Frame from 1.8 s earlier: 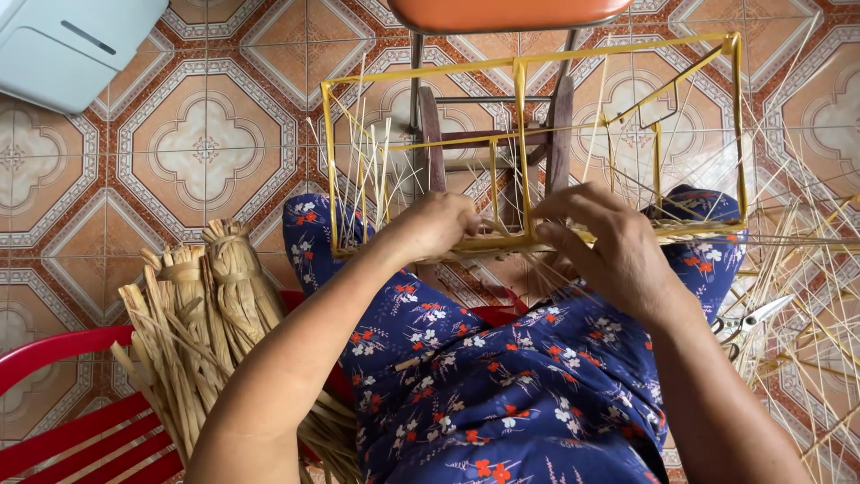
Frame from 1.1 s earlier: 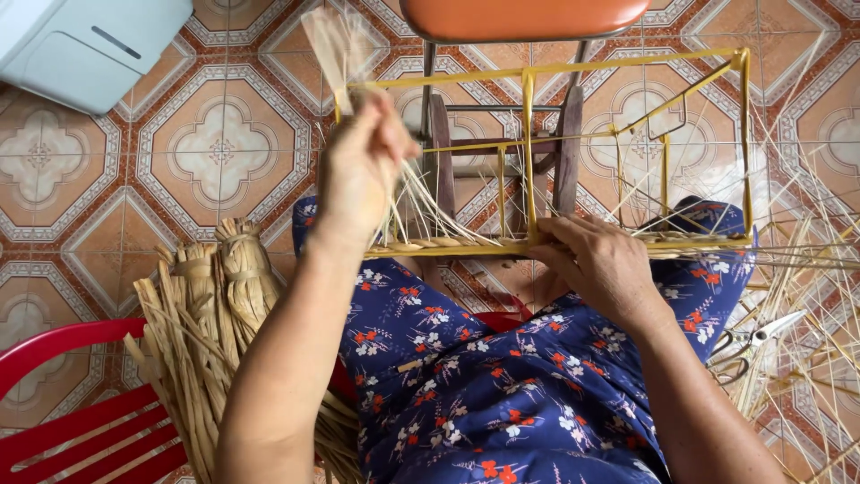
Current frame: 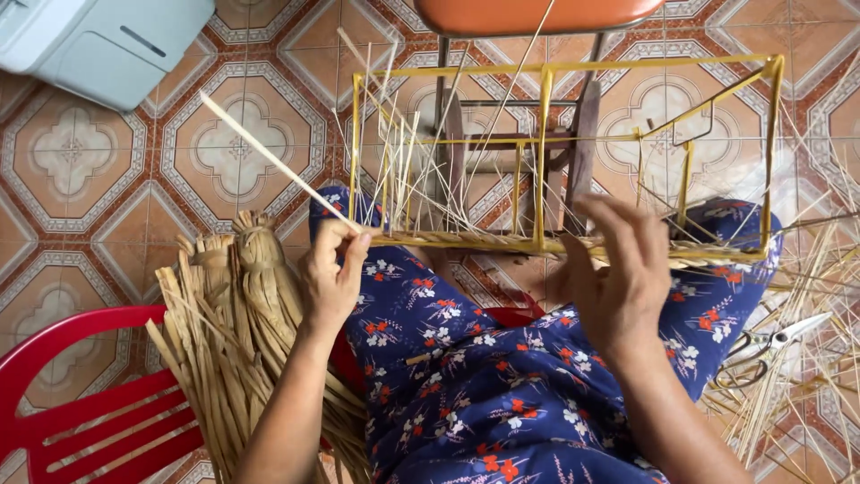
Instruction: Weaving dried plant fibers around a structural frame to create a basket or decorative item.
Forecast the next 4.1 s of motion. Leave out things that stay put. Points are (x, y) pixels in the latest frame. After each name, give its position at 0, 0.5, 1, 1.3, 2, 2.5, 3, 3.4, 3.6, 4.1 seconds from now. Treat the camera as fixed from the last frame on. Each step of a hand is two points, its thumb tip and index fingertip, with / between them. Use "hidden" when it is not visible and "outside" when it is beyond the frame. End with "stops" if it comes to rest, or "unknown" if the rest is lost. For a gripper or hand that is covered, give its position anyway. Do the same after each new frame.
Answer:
yellow wire basket frame with woven fibers: (554, 168) (549, 163) (549, 167) (538, 174) (548, 161) (547, 163) (558, 149) (557, 147) (560, 145) (534, 164)
left hand: (360, 230)/(356, 235) (357, 238)/(337, 221) (588, 261)/(576, 211) (587, 229)/(584, 228) (621, 249)/(617, 233) (624, 262)/(630, 244) (613, 252)/(642, 235) (618, 251)/(634, 243) (617, 255)/(638, 244) (607, 243)/(607, 234)
right hand: (554, 240)/(568, 206) (531, 222)/(535, 205) (637, 278)/(666, 240) (615, 203)/(626, 179) (640, 186)/(632, 175) (648, 240)/(639, 239) (662, 246)/(645, 240) (656, 249)/(644, 238) (655, 246)/(645, 236) (626, 133)/(613, 147)

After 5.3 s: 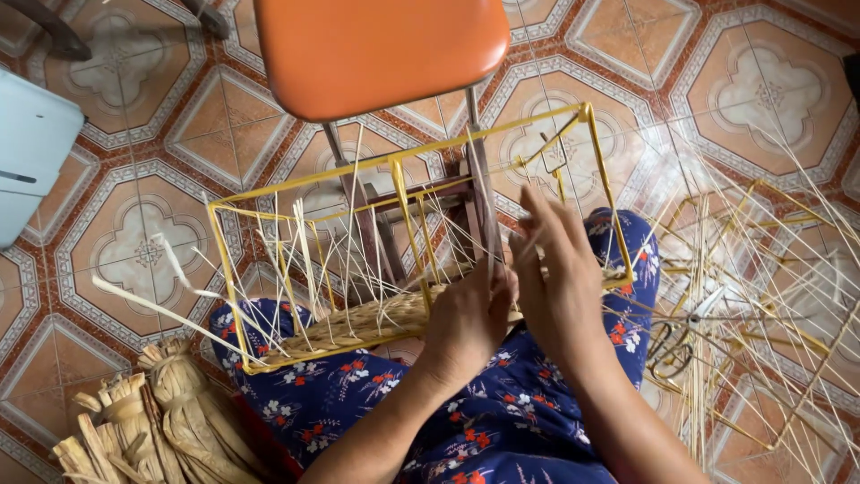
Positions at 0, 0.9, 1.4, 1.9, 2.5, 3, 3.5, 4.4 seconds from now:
yellow wire basket frame with woven fibers: (419, 249) (407, 264) (415, 262) (407, 262) (407, 255) (410, 263) (419, 269) (407, 255)
left hand: (510, 290)/(503, 293) (542, 304)/(529, 294) (504, 262)/(516, 271) (518, 271)/(517, 270) (540, 278)/(547, 276) (517, 252)/(523, 259) (467, 347)/(447, 279) (555, 312)/(553, 304)
right hand: (517, 238)/(520, 203) (528, 239)/(528, 223) (584, 322)/(593, 309) (547, 248)/(549, 239) (565, 249)/(562, 227) (569, 297)/(587, 246) (477, 315)/(471, 315) (560, 320)/(528, 285)

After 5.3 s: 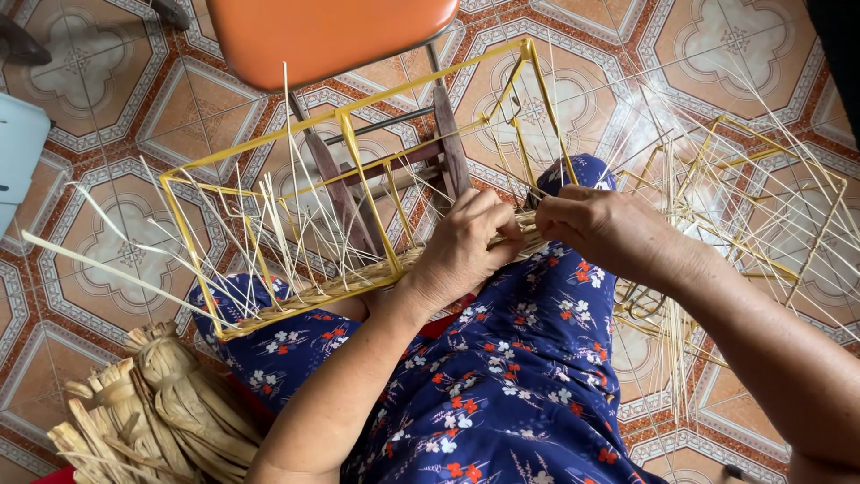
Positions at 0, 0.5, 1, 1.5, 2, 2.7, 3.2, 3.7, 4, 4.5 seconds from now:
left hand: (520, 247)/(509, 241) (531, 249)/(516, 234) (520, 233)/(506, 215) (525, 207)/(513, 218) (487, 148)/(486, 161) (521, 210)/(500, 165) (492, 173)/(495, 185) (422, 218)/(404, 164) (425, 273)/(417, 257) (454, 249)/(439, 221)
right hand: (542, 234)/(547, 231) (548, 239)/(531, 227) (564, 229)/(593, 227) (564, 222)/(564, 241) (575, 238)/(559, 244) (554, 228)/(562, 188) (546, 214)/(554, 194) (550, 226)/(549, 207) (538, 212)/(548, 194) (542, 201)/(550, 193)

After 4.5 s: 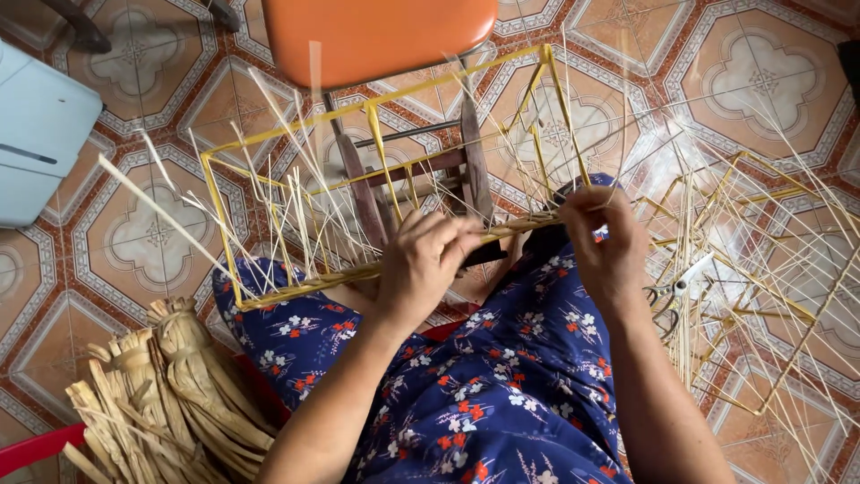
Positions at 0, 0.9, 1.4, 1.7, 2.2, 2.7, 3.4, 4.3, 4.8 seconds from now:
yellow wire basket frame with woven fibers: (396, 186) (390, 187) (393, 189) (393, 188) (393, 190) (397, 196) (439, 193) (424, 204) (433, 207)
left hand: (476, 243)/(465, 213) (478, 230)/(477, 227) (471, 235)/(471, 228) (481, 255)/(471, 217) (473, 257)/(470, 236) (476, 269)/(471, 253) (450, 291)/(425, 253) (267, 332)/(266, 312) (262, 314)/(287, 308)
right hand: (567, 205)/(576, 199) (720, 182)/(692, 193) (500, 231)/(502, 204) (629, 194)/(615, 182) (596, 212)/(580, 197) (597, 213)/(576, 216) (564, 175)/(557, 176) (625, 180)/(601, 183) (624, 178)/(614, 191)

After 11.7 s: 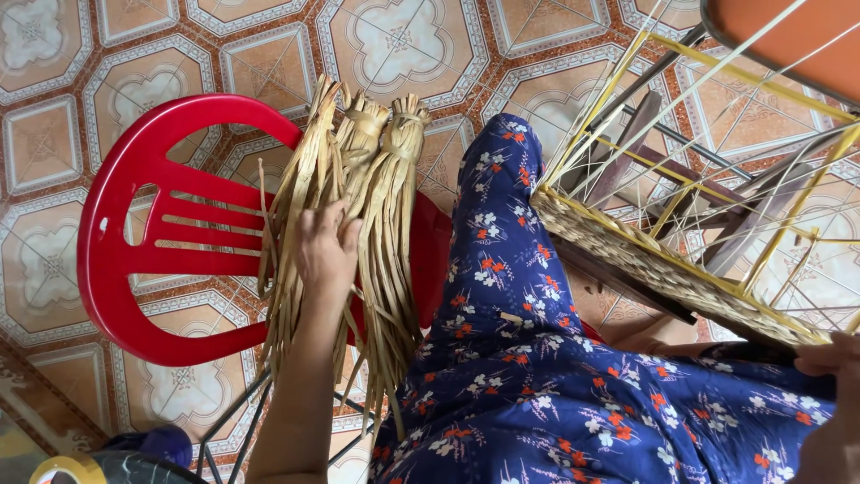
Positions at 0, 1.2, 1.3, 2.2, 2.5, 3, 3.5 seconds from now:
yellow wire basket frame with woven fibers: (726, 208) (724, 244) stops
tied bundle of dried fibers: (387, 229) (387, 229) (382, 235) (430, 226) (450, 227) (455, 218) (413, 222)
left hand: (355, 229)/(341, 214) (403, 258)/(353, 214) (391, 258)/(353, 217) (398, 260)/(389, 228) (449, 256)/(439, 213) (449, 233)/(440, 247) (406, 235)/(392, 206)
right hand: (856, 382)/(824, 365) (568, 336)/(557, 324) (567, 339)/(558, 326) (422, 275)/(457, 250) (484, 255)/(466, 258) (470, 263)/(480, 268) (496, 358)/(471, 372)

